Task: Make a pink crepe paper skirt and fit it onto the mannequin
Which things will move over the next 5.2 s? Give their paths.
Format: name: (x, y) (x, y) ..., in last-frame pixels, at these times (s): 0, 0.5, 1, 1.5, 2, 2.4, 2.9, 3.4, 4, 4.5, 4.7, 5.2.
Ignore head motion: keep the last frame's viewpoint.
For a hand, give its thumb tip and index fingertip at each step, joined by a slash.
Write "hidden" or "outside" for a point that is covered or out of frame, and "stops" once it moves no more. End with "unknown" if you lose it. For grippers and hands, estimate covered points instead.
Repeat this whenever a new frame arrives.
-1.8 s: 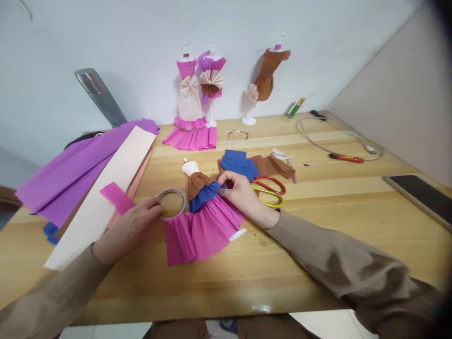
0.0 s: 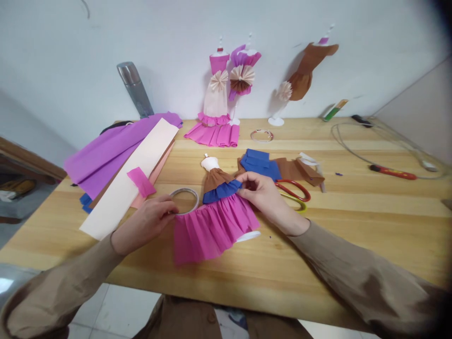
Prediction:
pleated pink crepe paper skirt: (214, 228) (211, 237) (219, 237) (219, 236) (220, 235) (221, 235) (222, 235) (219, 238) (208, 245) (200, 255) (202, 260) (208, 271)
roll of white tape: (184, 202) (185, 206) (184, 212) (177, 210) stops
left hand: (175, 211)/(177, 217) (174, 217)/(183, 222) (168, 218)/(177, 225) (182, 186)/(186, 187) (204, 167)/(211, 171) (204, 169)/(211, 170) (205, 169)/(212, 170) (207, 168)/(212, 170) (208, 169)/(214, 169) (204, 167)/(219, 160) (196, 169)/(205, 165) (179, 223)/(174, 229)
right hand: (234, 190)/(234, 186) (237, 194)/(233, 188) (232, 195)/(232, 186) (228, 196)/(232, 187) (231, 198)/(233, 187) (233, 203)/(233, 190) (236, 210)/(234, 190) (235, 219)/(231, 199) (233, 241)/(216, 236) (232, 259)/(212, 261) (234, 260)/(215, 263) (241, 259)/(224, 266)

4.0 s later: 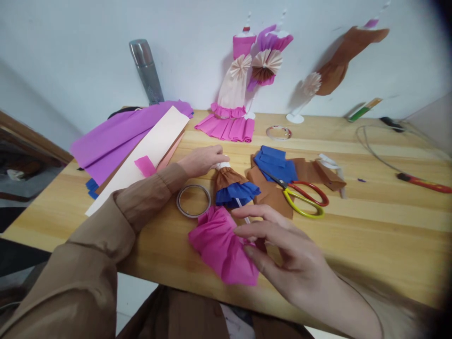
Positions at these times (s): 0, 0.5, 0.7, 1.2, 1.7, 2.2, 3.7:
pleated pink crepe paper skirt: (222, 245) (211, 254) (214, 259) (218, 271) (211, 248) (213, 243) hidden
roll of white tape: (194, 201) (194, 201) (194, 201) (190, 204) (154, 163) (143, 148) hidden
left hand: (218, 163)/(225, 163) (215, 161)/(231, 154) (207, 162)/(216, 159) (187, 216)/(181, 222) (163, 184)/(167, 182) (168, 179)/(170, 165) unknown
right hand: (248, 242)/(232, 237) (246, 261)/(226, 262) (248, 263)/(230, 265) (258, 263)/(241, 270) (259, 251)/(254, 265) (263, 253)/(261, 257) (295, 193)/(288, 182)

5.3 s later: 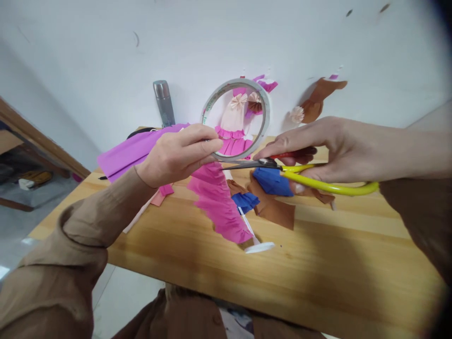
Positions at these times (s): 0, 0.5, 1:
roll of white tape: (235, 120) (250, 125) (265, 113)
scissors with red and yellow handles: hidden (314, 176) (329, 176)
left hand: (216, 156)/(219, 153) (220, 159)/(228, 158) (221, 154)/(234, 153)

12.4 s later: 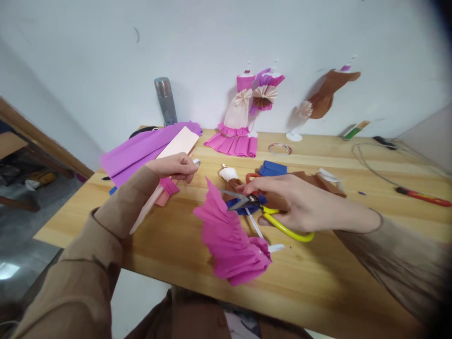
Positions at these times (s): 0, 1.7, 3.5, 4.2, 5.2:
pleated pink crepe paper skirt: (229, 237) (217, 271) (206, 231) (223, 227) (230, 233)
roll of white tape: (196, 163) (196, 217) (196, 172) stops
scissors with red and yellow handles: (263, 207) (213, 216) (234, 194) (249, 185) (263, 190)
left hand: (199, 169)/(186, 184) (182, 152)/(175, 178) (188, 183)/(184, 184) (197, 160)/(204, 163) (222, 193)/(220, 194)
right hand: (257, 214)/(248, 202) (216, 210)/(199, 218) (232, 193)/(219, 188) (248, 185)/(237, 178) (258, 190)/(248, 182)

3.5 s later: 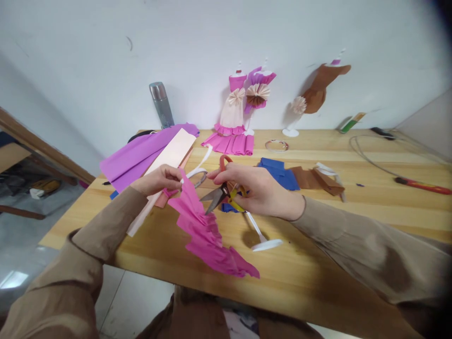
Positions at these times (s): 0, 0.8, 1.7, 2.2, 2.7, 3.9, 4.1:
pleated pink crepe paper skirt: (205, 231) (216, 224) (223, 230) (227, 246) (234, 280) (254, 234) (258, 233)
scissors with red and yellow handles: (226, 192) (242, 182) (255, 186) (347, 165) (353, 188) (361, 192) (361, 192)
left hand: (185, 184)/(182, 185) (188, 161)/(197, 164) (215, 191)/(213, 193) unknown
right hand: (227, 191)/(213, 187) (242, 183)/(231, 177) (251, 187)/(241, 180) (330, 159)/(334, 161) (331, 180)/(368, 183) (293, 206)/(280, 201) (298, 214)/(287, 207)

